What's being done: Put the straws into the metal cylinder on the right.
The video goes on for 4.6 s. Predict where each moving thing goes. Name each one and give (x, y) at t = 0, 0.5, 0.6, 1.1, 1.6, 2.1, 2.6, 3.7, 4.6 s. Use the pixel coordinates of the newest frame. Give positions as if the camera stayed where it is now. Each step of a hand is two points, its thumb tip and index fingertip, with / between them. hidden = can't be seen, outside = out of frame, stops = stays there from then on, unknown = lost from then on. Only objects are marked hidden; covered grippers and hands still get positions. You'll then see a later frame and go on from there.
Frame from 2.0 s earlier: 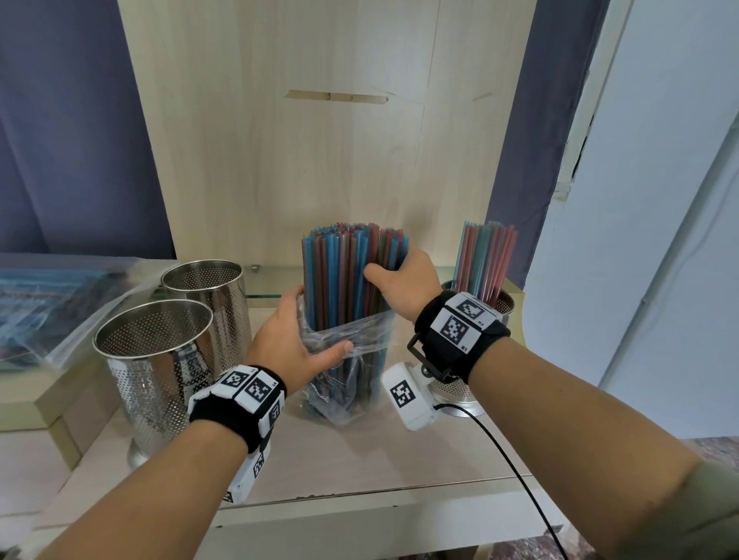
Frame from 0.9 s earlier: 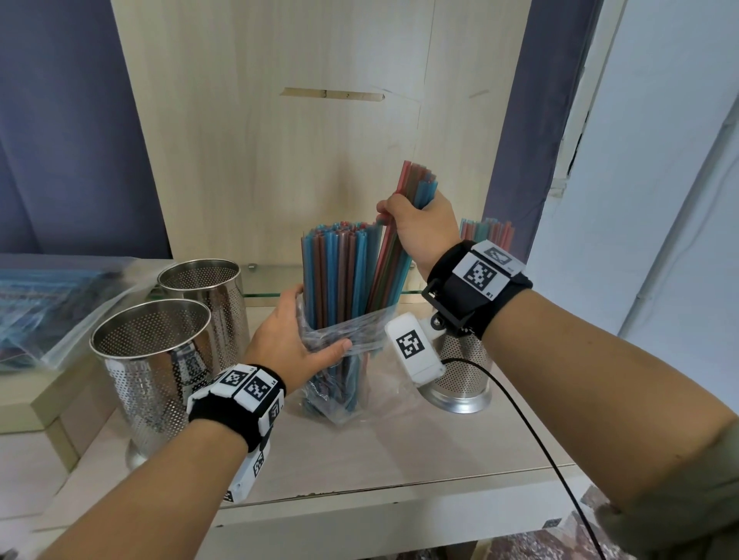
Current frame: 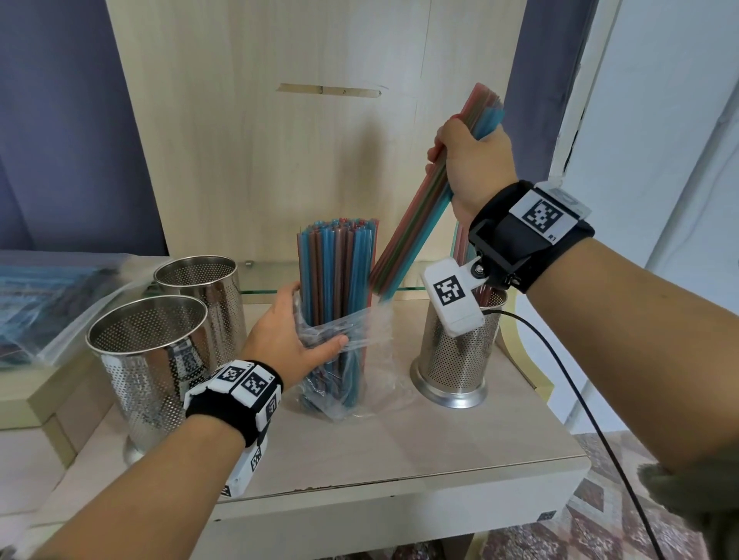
clear plastic bag of straws: (338, 337) (337, 336) (338, 337) (343, 338) (350, 335) (359, 333) (366, 330) (379, 332) (372, 303)
perforated metal cylinder: (457, 350) (457, 350) (457, 350) (457, 350) (457, 350) (457, 350) (457, 350) (465, 334) (456, 320)
bunch of red, green and blue straws: (435, 193) (486, 153) (505, 140) (515, 198) (487, 242) (475, 271) (477, 264) hidden hidden
left hand: (347, 340)/(296, 282) (347, 339)/(296, 281) (347, 339)/(296, 281) (348, 340)/(297, 283) (346, 341)/(297, 283) (349, 343)/(299, 286) (348, 342)/(299, 286) (340, 333)/(290, 287) (334, 304)/(286, 296)
right hand: (446, 135)/(444, 137) (498, 86)/(499, 88) (517, 72)/(517, 75) (518, 127)/(520, 131) (470, 197)/(469, 203) (451, 239)/(462, 232) (449, 254)/(522, 209) (430, 332)/(464, 273) (414, 318)/(460, 264)

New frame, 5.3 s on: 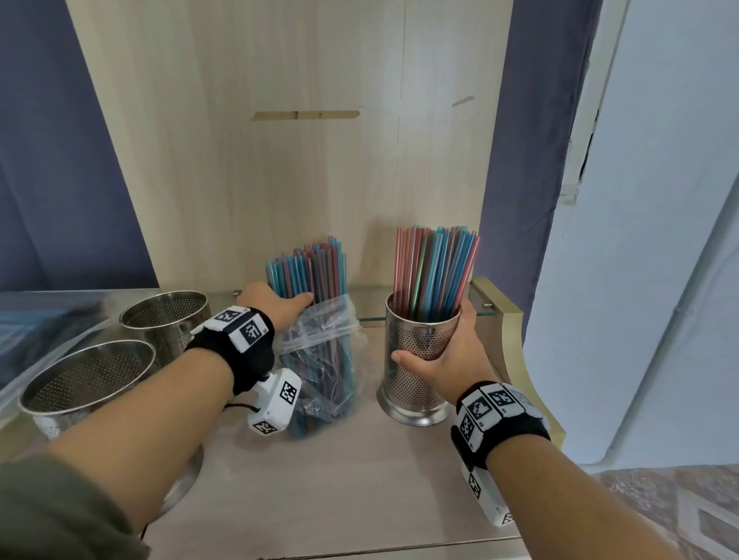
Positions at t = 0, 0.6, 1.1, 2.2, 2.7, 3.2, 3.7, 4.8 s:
clear plastic bag of straws: (318, 349) (315, 351) (327, 373) (327, 373) (327, 373) (327, 373) (327, 373) (321, 361)
bunch of blue and dark red straws: (286, 303) (283, 294) (258, 231) (353, 169) (401, 248) (408, 273) (415, 282) hidden
left hand: (314, 291)/(292, 307) (298, 266)/(285, 287) (262, 179)/(274, 199) (370, 68)/(360, 110) (420, 194)/(408, 211) (429, 250)/(383, 225) (441, 261)/(396, 233) (324, 274)/(267, 288)

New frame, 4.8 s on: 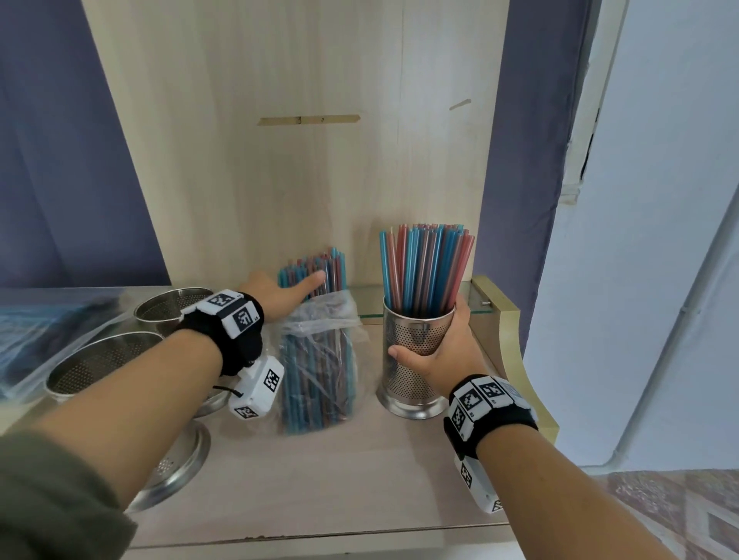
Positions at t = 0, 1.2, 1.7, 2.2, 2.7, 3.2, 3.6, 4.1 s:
bunch of mostly blue straws: hidden (287, 318) (281, 308) (280, 261) (271, 208) (294, 123) (329, 106) (366, 166)
left hand: (324, 272)/(271, 285) (303, 296)/(281, 298) (299, 279)/(281, 289) (293, 219)/(295, 219) (271, 133)/(267, 129) (297, 27)/(290, 31) outside (371, 63)/(360, 76)

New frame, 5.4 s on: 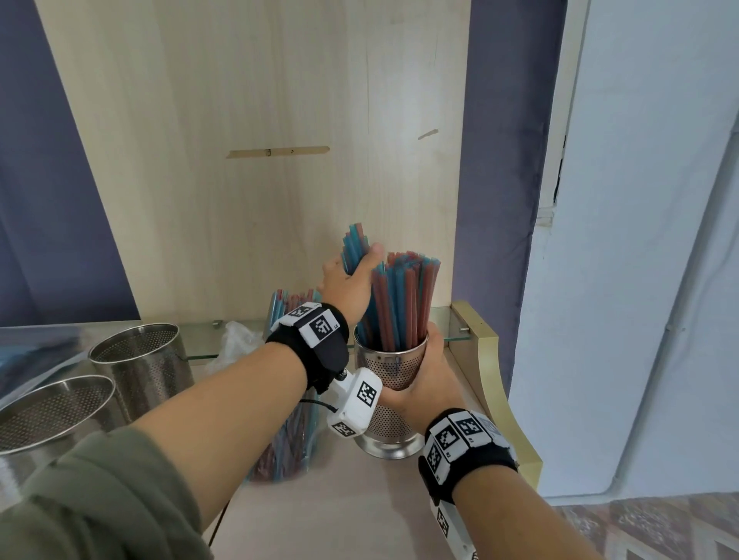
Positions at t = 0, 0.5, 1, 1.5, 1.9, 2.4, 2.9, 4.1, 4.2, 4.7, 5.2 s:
clear plastic bag of straws: (283, 421) (283, 421) (283, 421) (272, 391) (269, 393) (267, 393) (266, 394) (240, 406) stops
bunch of mostly blue straws: (364, 294) (377, 310) hidden hidden hidden hidden hidden hidden hidden hidden hidden
bunch of mostly red straws with some blue: hidden hidden hidden hidden hidden (267, 351) (267, 346) (255, 327) (252, 325) (240, 329) (207, 252)
left hand: (387, 234)/(365, 259) (357, 257)/(350, 248) (286, 263)/(266, 261) (293, 312)/(271, 327) (290, 315)/(274, 328) (287, 313)/(266, 325) (281, 316)/(268, 327) (262, 280)/(254, 276) (260, 282)/(247, 275) (256, 285)/(250, 292) (200, 191)/(204, 206)

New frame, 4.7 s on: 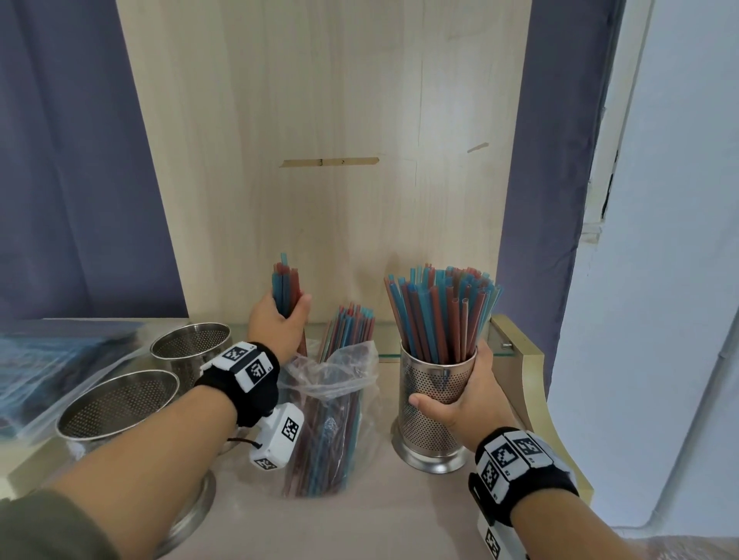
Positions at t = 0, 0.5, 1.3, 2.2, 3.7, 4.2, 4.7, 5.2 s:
bunch of mostly red straws with some blue: (290, 333) (268, 258) (282, 334) (295, 268) (402, 288) (412, 297) (417, 306) (426, 319)
left hand: (307, 291)/(300, 297) (266, 200)/(267, 214) (354, 294)/(330, 299) (339, 226)/(339, 239) (421, 245)/(409, 255) (440, 261)/(430, 263) (427, 247)/(405, 202) (445, 300)/(436, 264)

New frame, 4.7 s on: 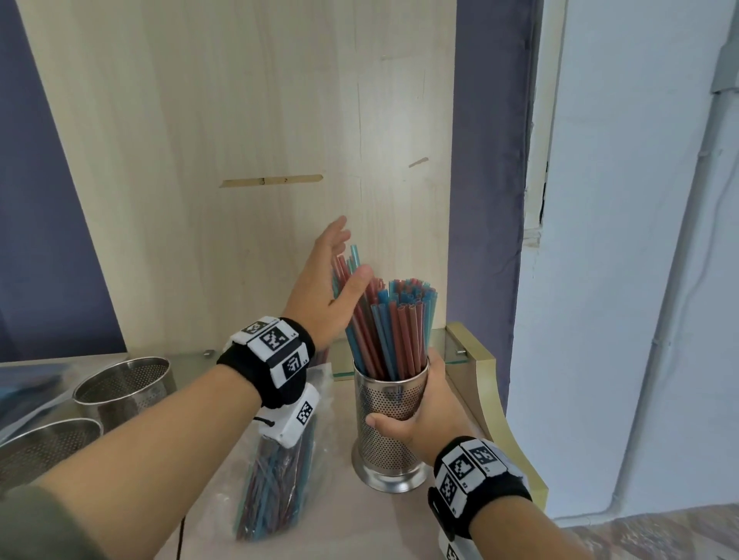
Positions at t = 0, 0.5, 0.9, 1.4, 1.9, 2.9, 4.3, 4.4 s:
clear plastic bag of straws: (277, 462) (277, 462) (277, 462) (279, 445) (280, 444) (261, 469) stops
bunch of mostly red straws with some blue: (363, 323) (373, 336) hidden hidden hidden hidden hidden hidden
bunch of blue and red straws: hidden hidden hidden hidden (289, 391) (244, 347) (300, 250) (301, 249)
left hand: (367, 264)/(344, 219) (388, 316)/(381, 279) (281, 258)/(271, 255) (314, 360)/(288, 361) (318, 356)/(295, 371) (256, 294)/(258, 313) (285, 152)/(283, 182) (280, 160)/(280, 190)

